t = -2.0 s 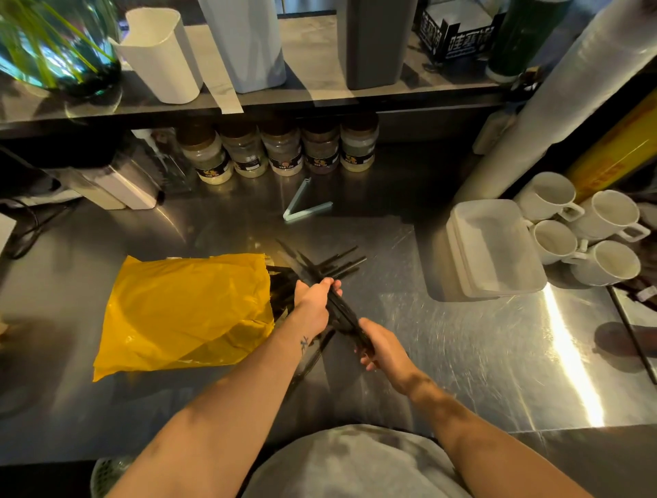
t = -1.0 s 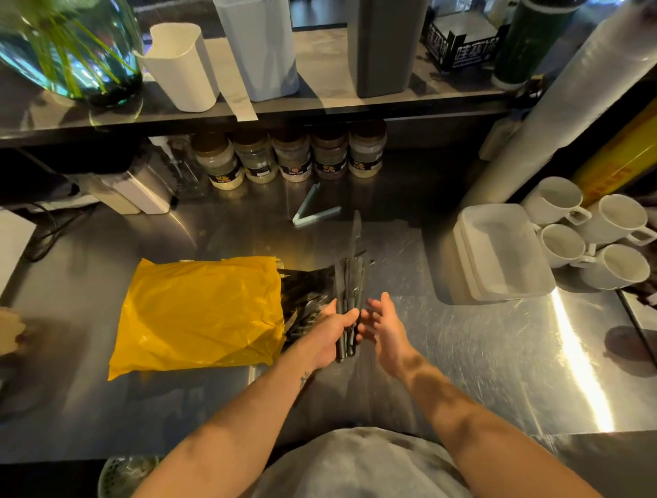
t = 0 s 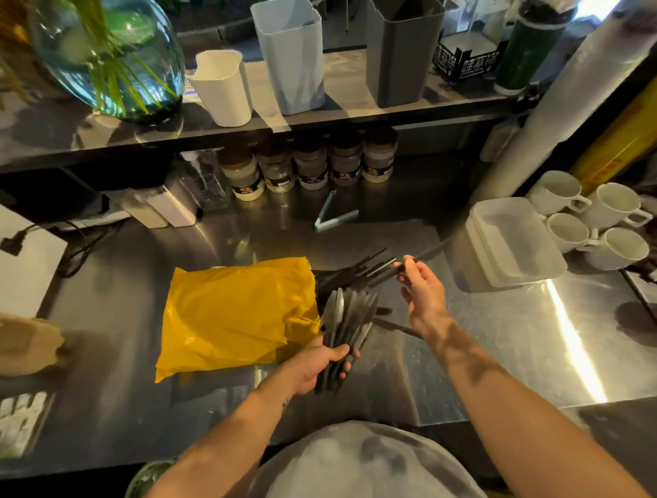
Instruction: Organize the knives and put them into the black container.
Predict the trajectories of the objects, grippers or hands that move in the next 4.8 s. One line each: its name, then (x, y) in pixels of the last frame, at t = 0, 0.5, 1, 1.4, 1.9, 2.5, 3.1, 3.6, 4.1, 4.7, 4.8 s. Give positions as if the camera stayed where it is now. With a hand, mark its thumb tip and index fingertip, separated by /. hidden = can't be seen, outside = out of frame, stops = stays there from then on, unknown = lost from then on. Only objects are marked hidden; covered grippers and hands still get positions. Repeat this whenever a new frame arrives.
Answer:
bundle of black plastic knives: (344, 334) (333, 310) (332, 307) (332, 316) (336, 321) (349, 304) (366, 261) (382, 215) (415, 109) outside outside
left hand: (349, 349)/(352, 347) (343, 321)/(336, 310) (339, 314)/(339, 305) (331, 319)/(337, 320) (330, 319)/(343, 320) (353, 297)/(363, 299) (379, 250)/(372, 278) (394, 233)/(402, 230) (409, 124)/(412, 137) (375, 28)/(385, 26) (373, 2)/outside
right hand: (405, 261)/(399, 262) (353, 304)/(347, 305) (335, 289)/(338, 296) (343, 296)/(337, 299) (342, 304)/(338, 304) (347, 273)/(341, 279) (355, 227)/(355, 226) (364, 186)/(367, 186) (411, 68)/(417, 77) outside outside

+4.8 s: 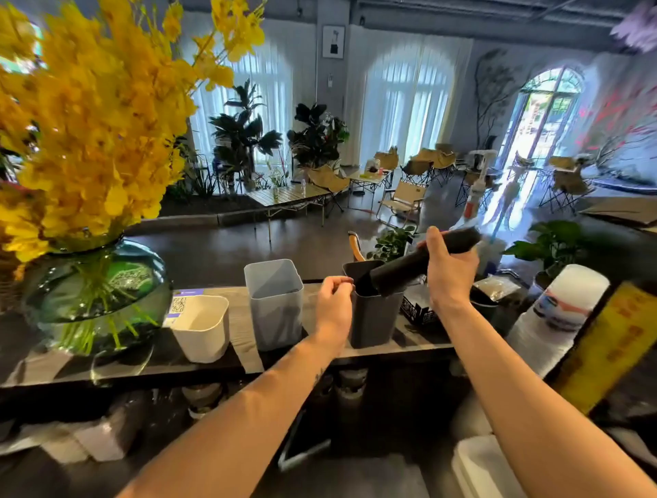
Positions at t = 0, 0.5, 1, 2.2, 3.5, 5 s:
bundle of black plastic knives: (421, 262) (394, 266) (370, 275) (368, 285) (368, 285) hidden
left hand: (347, 286)/(354, 283) (359, 286)/(359, 281) (352, 286)/(357, 277) (273, 319)/(270, 290) (315, 475)/(308, 412) outside
right hand: (428, 229)/(430, 237) (390, 245)/(387, 258) (363, 274)/(368, 266) (290, 299)/(286, 286) (337, 465)/(333, 433) outside

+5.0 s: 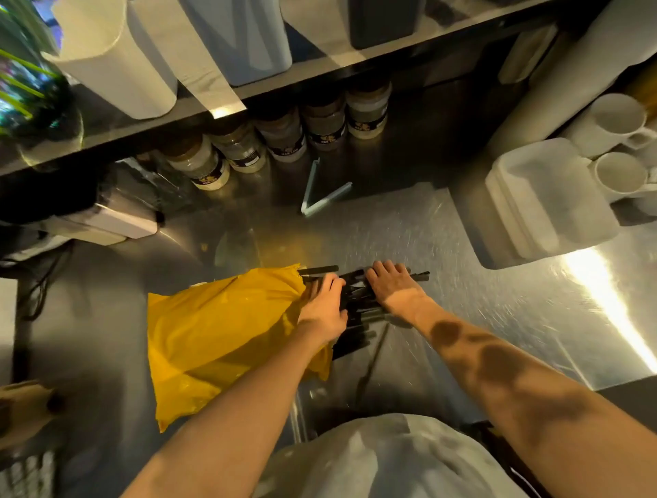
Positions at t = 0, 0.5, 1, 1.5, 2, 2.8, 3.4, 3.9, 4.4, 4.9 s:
bundle of black plastic knives: (375, 282) (385, 299) (363, 297) (350, 303) (346, 307) (328, 318) (332, 358) (316, 376) (313, 391) (364, 364)
black plastic knife: (442, 354) (442, 354) (442, 354) (442, 354) (442, 354) (442, 354) (421, 334) hidden hidden hidden
left hand: (345, 311)/(343, 280) (345, 303)/(328, 263) (373, 276)/(335, 269) (350, 287)/(342, 277) (336, 275)/(339, 282) (323, 290)/(329, 305) (336, 336)/(337, 340) (306, 348)/(314, 356) (306, 364)/(311, 368) (353, 336)/(356, 337)
right hand: (375, 288)/(370, 271) (399, 306)/(393, 292) (377, 320)/(382, 319) (351, 341)/(356, 334) (391, 305)/(371, 335) (393, 309)/(354, 325) (433, 329)/(431, 317) (395, 366)/(387, 355) (383, 362)/(382, 362) (377, 348)/(363, 336)

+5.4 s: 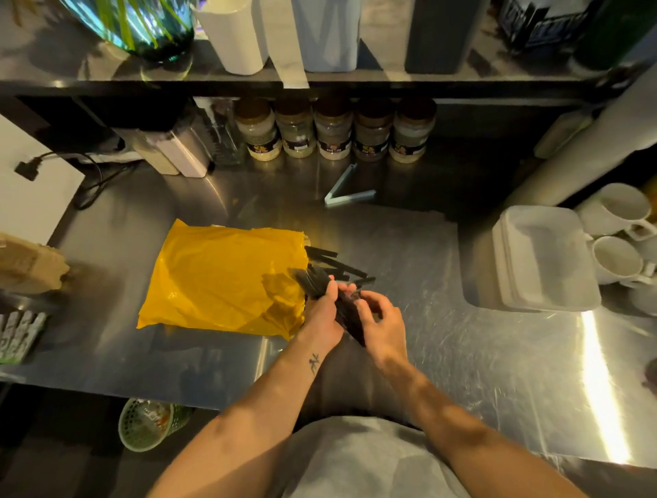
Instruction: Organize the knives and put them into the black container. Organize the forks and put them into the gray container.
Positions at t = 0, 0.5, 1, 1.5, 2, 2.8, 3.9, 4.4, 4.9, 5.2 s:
bundle of black plastic knives: (339, 303) (353, 263) (401, 193) outside outside outside hidden hidden hidden hidden
yellow plastic bag: (228, 279) (228, 279) (228, 279) (228, 279) (228, 279) (228, 279) (228, 279) (217, 275) (223, 278) (215, 275)
left hand: (336, 283)/(341, 283) (363, 225)/(358, 244) (428, 201)/(407, 150) (472, 71)/outside outside outside (198, 271)/(159, 258) (157, 266)/(163, 262) (176, 254)/(175, 257) (154, 242)/(164, 252)
right hand: (361, 301)/(359, 293) (387, 250)/(357, 259) (389, 151)/(390, 152) outside outside outside (229, 309)/(239, 287) (221, 315)/(236, 290) (226, 317)/(232, 280) (237, 311)/(242, 276)

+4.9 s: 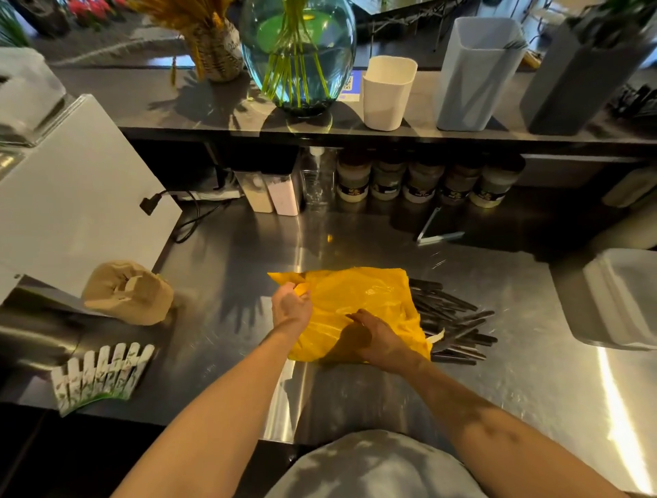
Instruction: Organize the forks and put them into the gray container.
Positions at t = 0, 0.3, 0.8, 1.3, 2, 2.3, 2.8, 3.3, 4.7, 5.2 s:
yellow plastic bag: (351, 313) (340, 312) (328, 308) (306, 309) (283, 320) (284, 328) (275, 326) stops
pile of black plastic cutlery: (448, 322) (448, 322) (448, 322) (448, 322) (448, 322) (448, 322) (415, 321) (413, 322) (410, 321) (410, 315)
left hand: (307, 289)/(303, 292) (291, 276)/(294, 287) (292, 258)/(293, 271) (283, 279)/(276, 266) (254, 294)/(239, 278) (290, 317)/(273, 282) (377, 351)/(378, 314) (387, 365)/(391, 319) (395, 328)/(388, 289) (411, 328)/(405, 294)
right hand: (356, 353)/(354, 316) (363, 347)/(361, 312) (356, 326)/(356, 320) (336, 328)/(333, 322) (312, 338)/(314, 332) (328, 337)/(322, 332) (402, 342)/(393, 330) (410, 375)/(422, 323) (458, 329)/(450, 314) (462, 317)/(453, 303)

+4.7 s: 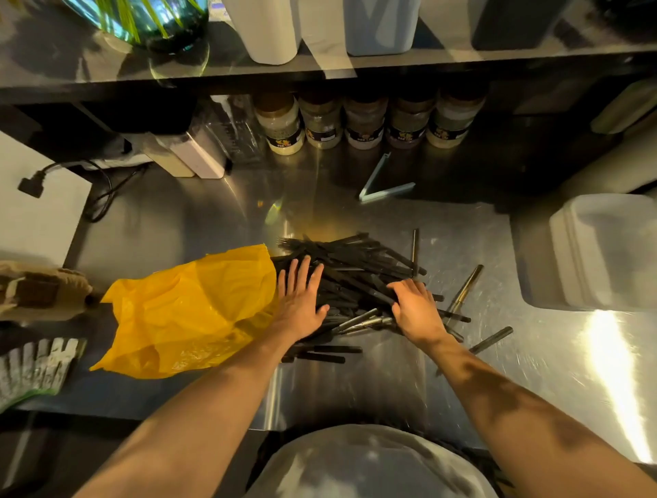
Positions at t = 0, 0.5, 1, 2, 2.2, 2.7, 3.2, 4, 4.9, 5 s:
bundle of black plastic knives: hidden hidden (377, 276) (389, 315) (393, 320) (415, 365) (430, 364) (426, 348) (427, 342) (428, 341)
pile of black plastic cutlery: (349, 293) (348, 286) (336, 290) stops
left hand: (326, 305)/(317, 263) (342, 305)/(336, 268) (380, 296)/(371, 267) (396, 333)/(390, 341) (403, 333)/(393, 346) (433, 373)/(431, 382) (451, 357)/(448, 374) (434, 332)/(442, 335) (439, 328)/(444, 329) (439, 327)/(445, 328)
right hand: (393, 302)/(388, 285) (397, 290)/(390, 274) (379, 261)/(373, 255) (428, 251)/(419, 239) (427, 263)/(412, 257) (450, 301)/(428, 315) (470, 331)/(457, 332) (469, 366)/(465, 351) (461, 365)/(453, 347) (465, 363)/(453, 348)

